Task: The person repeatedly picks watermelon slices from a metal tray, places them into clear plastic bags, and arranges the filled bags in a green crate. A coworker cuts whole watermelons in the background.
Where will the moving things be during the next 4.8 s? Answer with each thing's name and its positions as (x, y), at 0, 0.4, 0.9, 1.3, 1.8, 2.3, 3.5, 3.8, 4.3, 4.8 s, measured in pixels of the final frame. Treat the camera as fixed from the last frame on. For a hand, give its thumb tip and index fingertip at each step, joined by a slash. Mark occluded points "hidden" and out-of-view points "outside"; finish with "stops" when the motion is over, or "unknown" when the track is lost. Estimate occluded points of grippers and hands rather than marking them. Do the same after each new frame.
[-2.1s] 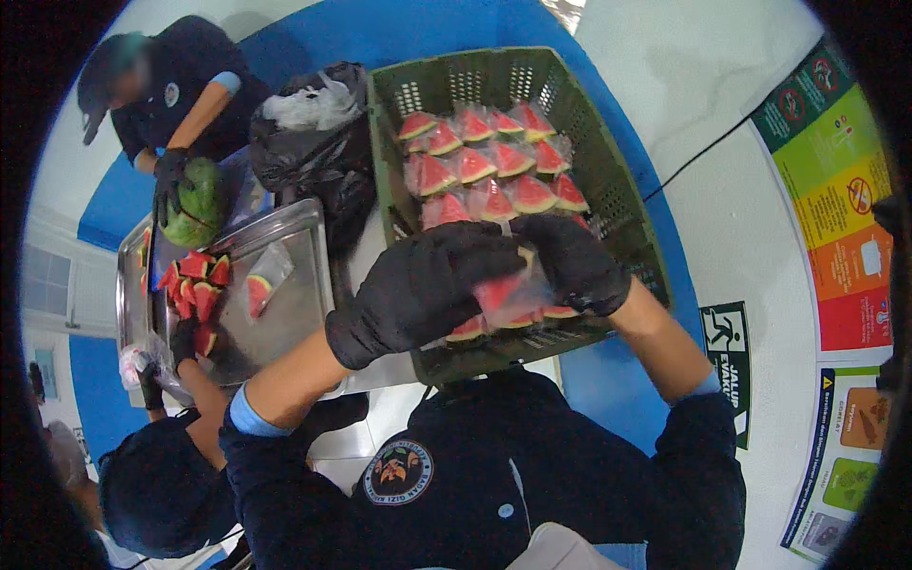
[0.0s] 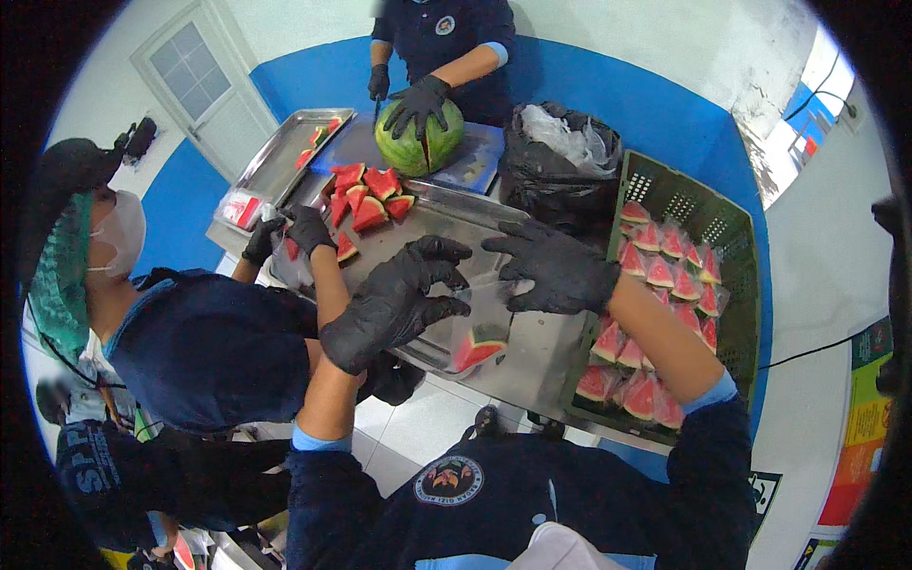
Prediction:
bagged watermelon slice: (480, 342) (479, 318) (584, 316) (642, 359) (633, 349) (633, 349) hidden hidden hidden hidden
bagged watermelon slice: hidden hidden hidden (465, 283) (465, 283) (465, 283) (440, 294) (485, 288) (548, 324) (717, 327)
left hand: (459, 308)/(455, 287) (486, 324)/(479, 249) (586, 320)/(615, 285) (625, 364)/(655, 331) (590, 391)/(590, 374) (615, 382)/(614, 359) (409, 260)/(412, 252) (456, 255)/(455, 244) (554, 318)/(567, 285) (709, 339)/(719, 317)
right hand: (514, 294)/(501, 273) (511, 320)/(498, 274) (594, 317)/(582, 292) (655, 364)/(647, 329) (666, 361)/(650, 344) (636, 399)/(631, 371) (461, 273)/(466, 260) (486, 261)/(487, 245) (564, 302)/(551, 285) (768, 340)/(752, 318)

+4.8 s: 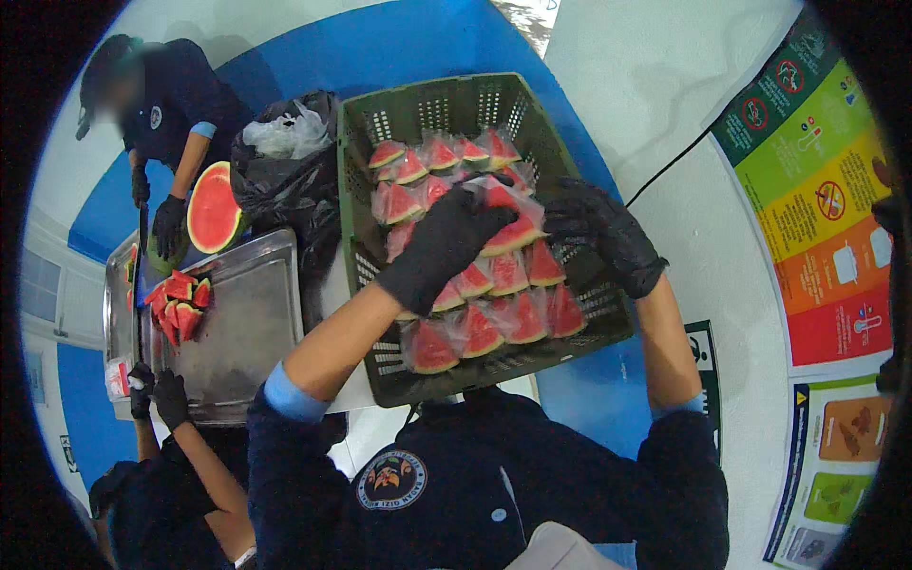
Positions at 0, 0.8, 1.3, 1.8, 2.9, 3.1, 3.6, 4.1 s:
bagged watermelon slice: (509, 221) (555, 274) hidden hidden hidden hidden hidden hidden
bagged watermelon slice: hidden (247, 346) (222, 364) (237, 378) (261, 358) (262, 359) (241, 355) (332, 334)
left hand: (501, 241)/(503, 209) (553, 262)/(540, 237) (275, 334)/(258, 323) (225, 342)/(219, 333) (305, 297)/(293, 277) (306, 304)/(252, 258) (277, 311)/(276, 285) (365, 328)/(378, 286)
right hand: (579, 199)/(551, 184) (596, 222)/(577, 202) (584, 219)/(549, 188) (285, 344)/(258, 289) (315, 299)/(315, 289) (309, 301)/(308, 292) (300, 320)/(287, 280) (380, 288)/(360, 270)

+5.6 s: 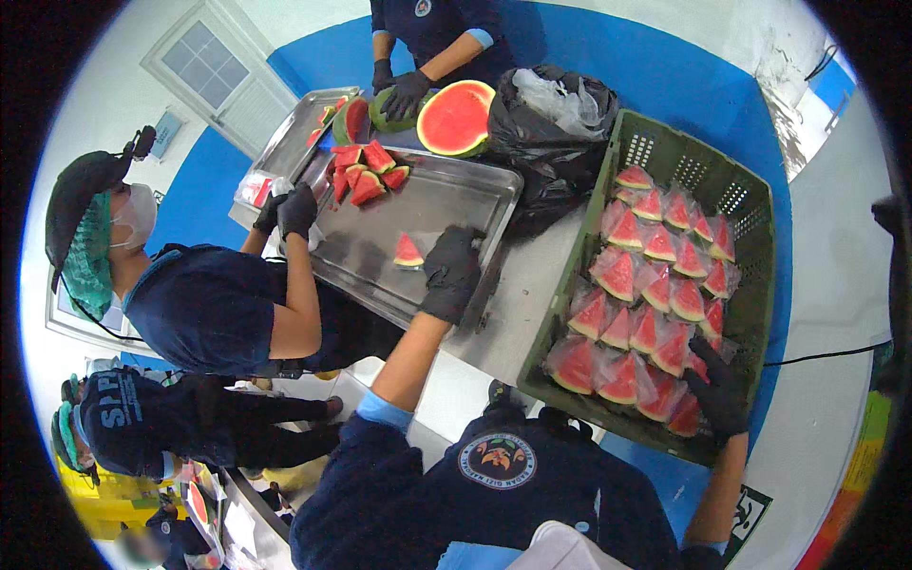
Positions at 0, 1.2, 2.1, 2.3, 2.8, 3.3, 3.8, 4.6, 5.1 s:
bagged watermelon slice: (409, 252) (403, 286) (560, 276) (631, 293) (643, 321) (660, 283) (641, 329) stops
bagged watermelon slice: hidden hidden hidden hidden hidden hidden hidden (407, 237) (429, 238)
left hand: (485, 253)/(489, 237) (379, 285)/(377, 234) (536, 262)/(553, 233) (604, 308)/(641, 271) (635, 312)/(635, 301) (647, 298)/(648, 269) (469, 234)/(487, 176) (478, 261)/(473, 242) (429, 231)/(429, 226)
right hand: (685, 374)/(691, 345) (425, 254)/(423, 241) (570, 271)/(567, 251) (628, 302)/(627, 265) (652, 316)/(650, 300) (650, 299)/(663, 292) (506, 321)/(500, 296) (631, 192)/(582, 147) (449, 241)/(457, 201)

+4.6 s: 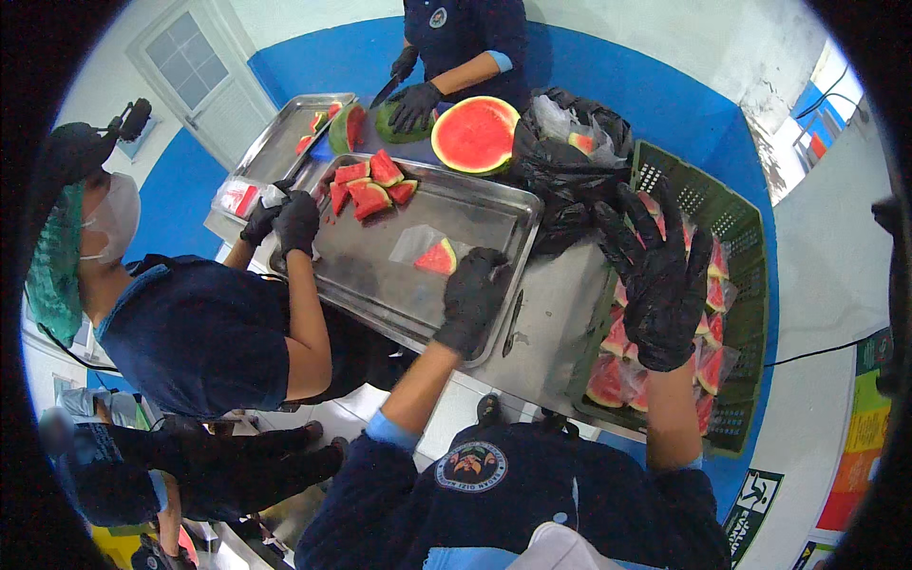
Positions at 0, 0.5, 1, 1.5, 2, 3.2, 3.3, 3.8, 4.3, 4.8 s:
bagged watermelon slice: (435, 256) (449, 258) (440, 259) (494, 255) (646, 305) (631, 341) (635, 338) (626, 336) stops
left hand: (512, 283)/(506, 263) (446, 250)/(444, 245) (408, 228)/(410, 218) (488, 208)/(477, 174) (622, 331)/(654, 291) (598, 333)/(597, 329) (605, 330)/(604, 322) (637, 308)/(603, 246) (505, 340)/(492, 263) (512, 315)/(511, 293)
right hand: (700, 227)/(652, 182) (487, 262)/(492, 221) (449, 231)/(459, 216) (493, 239)/(493, 187) (637, 297)/(622, 262) (638, 366)/(637, 325) (642, 355)/(644, 314) (613, 368)/(625, 318) (555, 375)/(555, 345) (530, 381)/(526, 361)

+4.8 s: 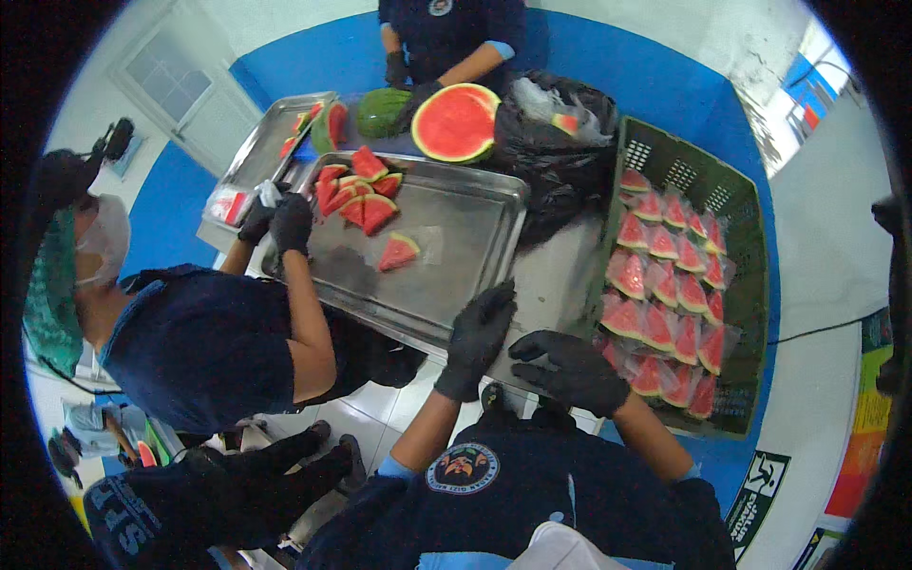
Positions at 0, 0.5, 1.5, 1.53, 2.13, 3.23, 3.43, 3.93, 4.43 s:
bagged watermelon slice: (399, 252) (387, 254) (494, 317) (494, 317) (584, 280) hidden hidden hidden hidden
left hand: (501, 304)/(500, 281) (422, 250)/(418, 248) (492, 252)/(488, 221) (498, 249)/(494, 218) (551, 224)/(554, 199) (704, 298)/(704, 279) (714, 196)/(715, 171) (498, 53)/(488, 52) (460, 172)/(459, 174)
right hand: (521, 372)/(517, 351) (502, 342)/(496, 318) (536, 234)/(527, 196) (540, 240)/(530, 194) (579, 276)/(566, 251) (745, 322)/(733, 305) (687, 336)/(683, 309) (565, 416)/(552, 397) (516, 352)/(512, 349)

